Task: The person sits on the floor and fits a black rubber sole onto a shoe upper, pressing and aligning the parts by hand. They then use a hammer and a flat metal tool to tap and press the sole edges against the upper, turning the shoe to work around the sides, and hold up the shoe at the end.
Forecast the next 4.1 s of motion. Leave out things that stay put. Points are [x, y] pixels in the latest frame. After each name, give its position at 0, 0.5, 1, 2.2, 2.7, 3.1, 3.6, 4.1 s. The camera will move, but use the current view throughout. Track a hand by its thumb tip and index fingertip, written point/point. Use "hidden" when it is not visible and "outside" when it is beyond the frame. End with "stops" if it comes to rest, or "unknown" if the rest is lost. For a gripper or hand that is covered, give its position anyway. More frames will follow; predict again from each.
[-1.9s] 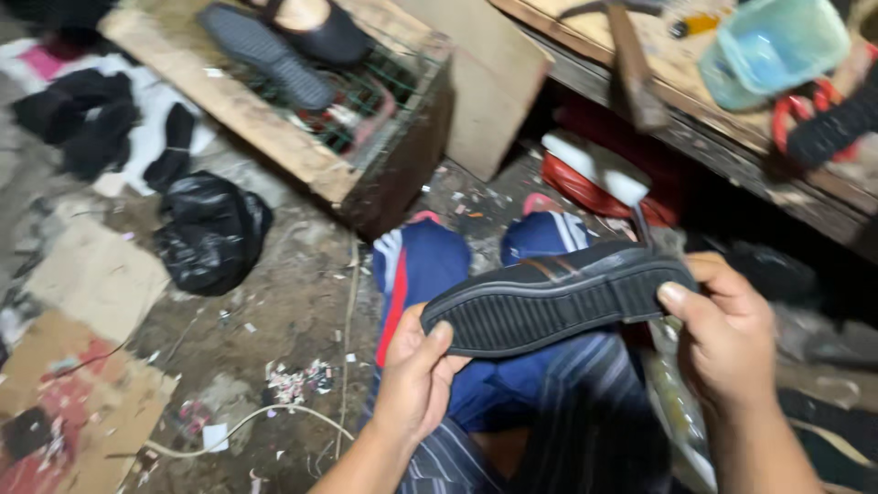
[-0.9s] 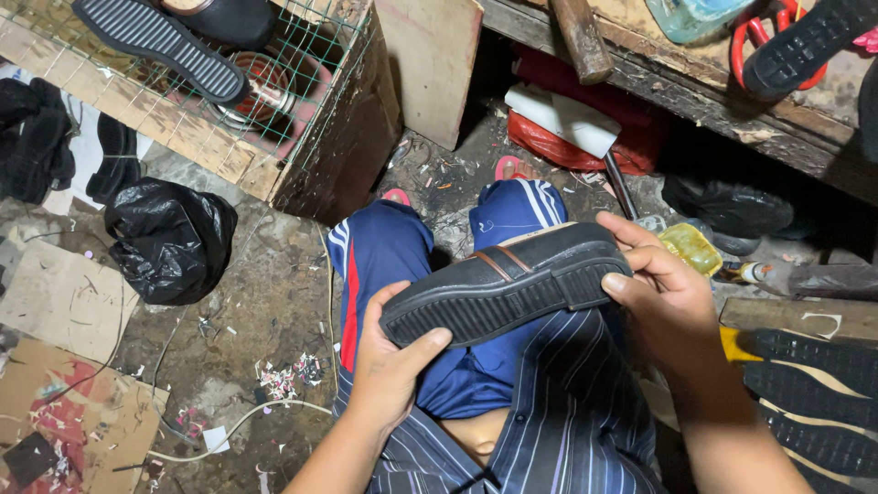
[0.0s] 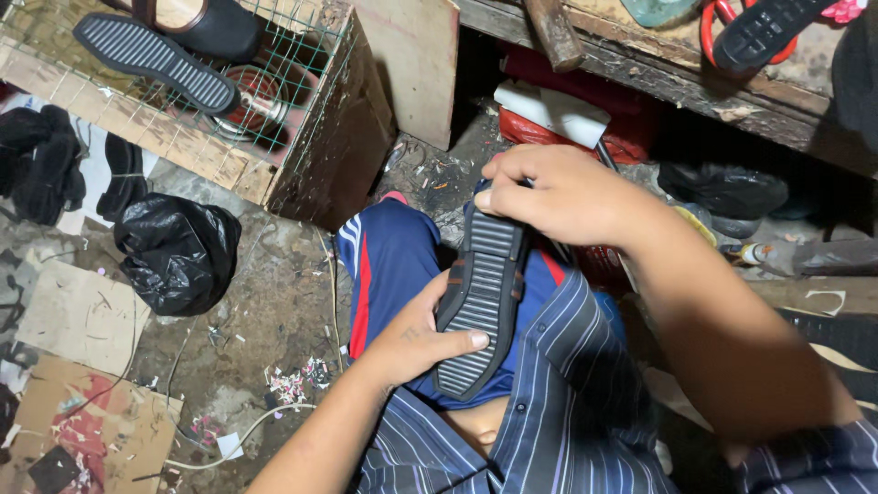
black shoe with brown strap and ribbed rubber sole: [486, 288] [498, 289] [478, 300] [425, 332] stops
left hand: [484, 343]/[485, 273] [492, 344]/[479, 266] [467, 229]/[472, 184] [400, 241]/[442, 224] [397, 239]/[438, 223] [386, 243]/[431, 224] [397, 258]/[436, 231] [401, 266]/[439, 236]
right hand: [488, 200]/[499, 199] [553, 218]/[545, 217] [531, 237]/[523, 228] [492, 311]/[489, 265] [491, 319]/[488, 276] [485, 331]/[482, 287] [487, 329]/[483, 287] [492, 328]/[488, 287]

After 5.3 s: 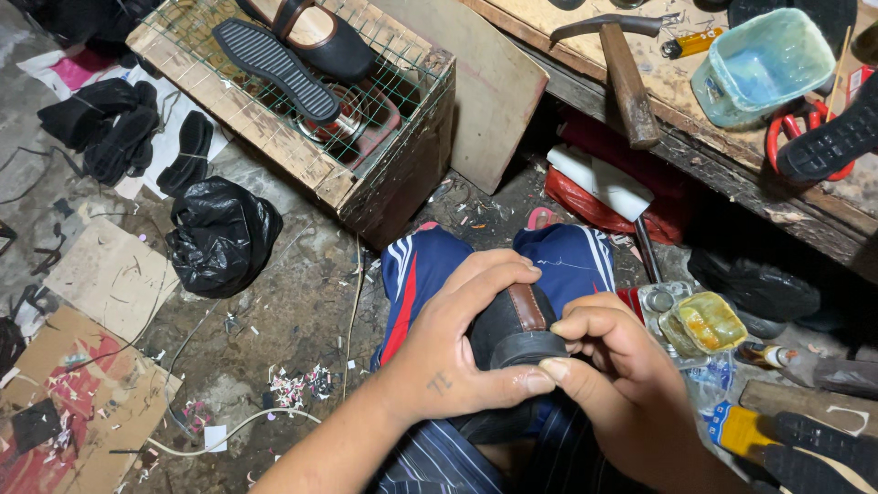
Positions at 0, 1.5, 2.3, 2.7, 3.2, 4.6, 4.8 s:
black shoe with brown strap and ribbed rubber sole: [510, 343] [490, 311] [500, 306] stops
left hand: [542, 386]/[529, 280] [457, 342]/[445, 286] [367, 319]/[364, 293] [369, 356]/[352, 306] [369, 293]/[344, 294] [349, 285]/[319, 273] [364, 296]/[329, 290]
right hand: [552, 373]/[560, 335] [475, 343]/[479, 310] [451, 309]/[450, 289] [448, 309]/[452, 290] [448, 316]/[456, 297] stops

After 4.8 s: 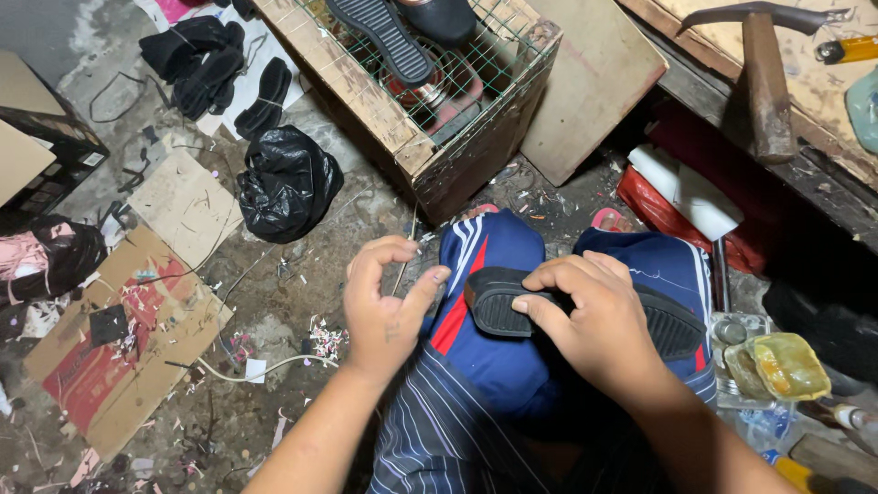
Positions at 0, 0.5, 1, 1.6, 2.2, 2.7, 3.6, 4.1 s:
left hand: [437, 273]/[406, 260] [435, 289]/[428, 255] [427, 295]/[418, 289] [435, 283]/[432, 285] [502, 327]/[496, 265] [500, 336]/[499, 284] [492, 327]/[493, 294] [490, 319]/[491, 287]
right hand: [520, 304]/[537, 290] [517, 300]/[533, 285] [514, 301]/[530, 285] [518, 295]/[535, 280] [519, 308]/[534, 288] [532, 340]/[550, 301] [539, 342]/[556, 302] [561, 334]/[577, 311]

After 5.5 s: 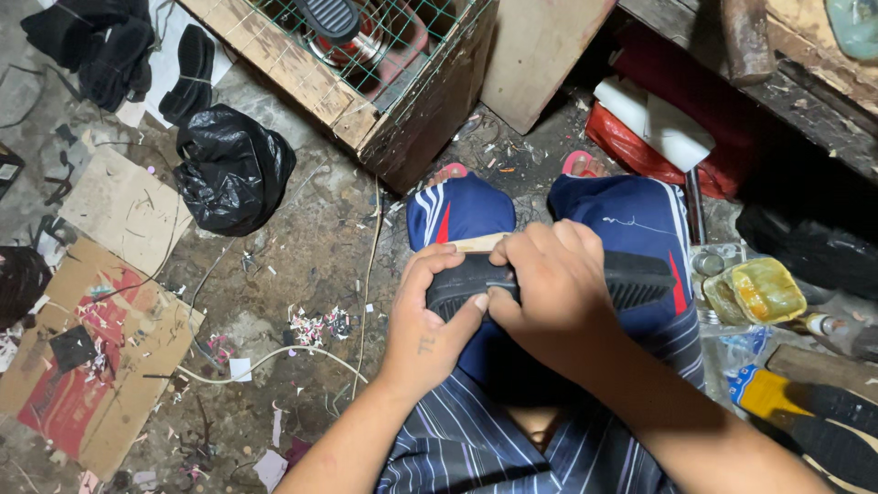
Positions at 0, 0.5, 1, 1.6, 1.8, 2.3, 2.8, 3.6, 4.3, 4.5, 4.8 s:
black shoe with brown strap and ribbed rubber sole: [538, 280] [541, 271] [549, 269] [563, 275] [569, 278] [566, 278] [577, 281] [582, 288] [585, 290] [584, 287] [612, 287]
left hand: [481, 300]/[458, 260] [493, 294]/[493, 240] [543, 288]/[531, 236] [542, 286]/[530, 244] [542, 292]/[534, 249] [542, 295]/[532, 250] [570, 293]/[551, 244] [621, 307]/[604, 252] [625, 303]/[607, 256] [629, 309]/[618, 257] [619, 314]/[613, 256]
right hand: [494, 293]/[499, 261] [574, 286]/[589, 250] [569, 281]/[588, 264] [584, 290]/[609, 250] [594, 291]/[614, 262] [590, 291]/[611, 277] [612, 300]/[642, 262] [620, 302]/[647, 273] [635, 306]/[677, 279] [636, 305]/[672, 272] [665, 314]/[694, 269]

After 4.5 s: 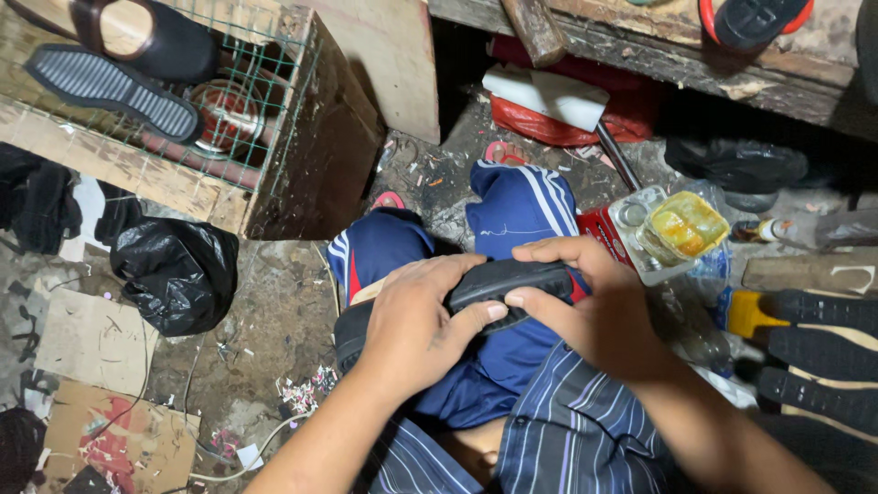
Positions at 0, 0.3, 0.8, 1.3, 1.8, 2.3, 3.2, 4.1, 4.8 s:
black shoe with brown strap and ribbed rubber sole: [460, 302] [460, 303] [425, 321] [426, 322] [429, 330] [423, 345] [419, 312] stops
left hand: [500, 313]/[480, 264] [473, 329]/[456, 272] [456, 343]/[430, 285] [443, 347]/[416, 287] [438, 360]/[416, 299] [442, 376]/[422, 312] [355, 336]/[302, 295] [431, 323]/[410, 306] [432, 323]/[428, 277]
right hand: [520, 300]/[537, 259] [518, 313]/[523, 264] [494, 322]/[511, 287] [498, 317]/[514, 287] [502, 333]/[528, 289] [504, 350]/[537, 297] [503, 344]/[470, 283] [451, 309]/[460, 298] [463, 318]/[473, 276]

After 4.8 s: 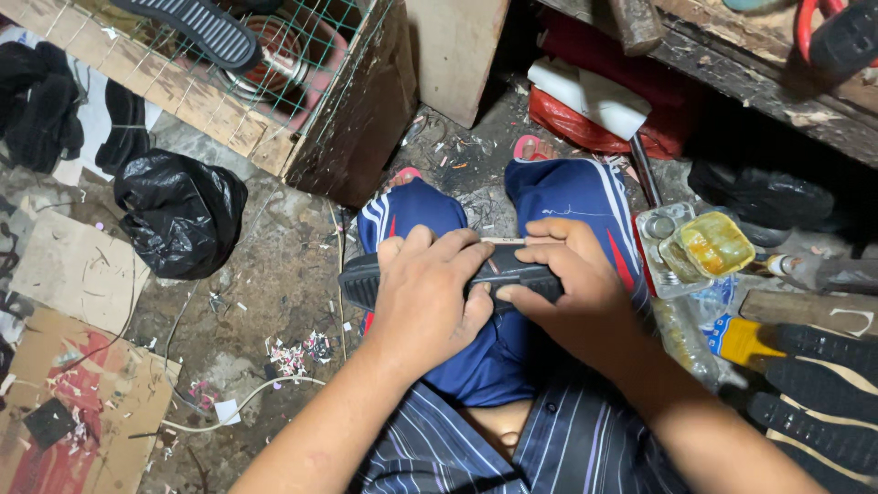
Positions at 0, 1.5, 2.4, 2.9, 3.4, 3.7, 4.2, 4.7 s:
black shoe with brown strap and ribbed rubber sole: [466, 277] [476, 279] [481, 274] [454, 271] [455, 271] [457, 269] [447, 276] [448, 287]
left hand: [485, 294]/[488, 248] [507, 294]/[491, 264] [463, 303]/[448, 228] [443, 287]/[427, 269] [448, 282]/[428, 269] [442, 279]/[425, 245] [425, 281]/[410, 267] [424, 297]/[406, 266]
right hand: [509, 295]/[528, 255] [535, 303]/[560, 249] [547, 288]/[549, 245] [477, 293]/[480, 270] [476, 285]/[489, 257] [483, 277]/[489, 243] [450, 284]/[459, 266] [441, 302]/[438, 255]

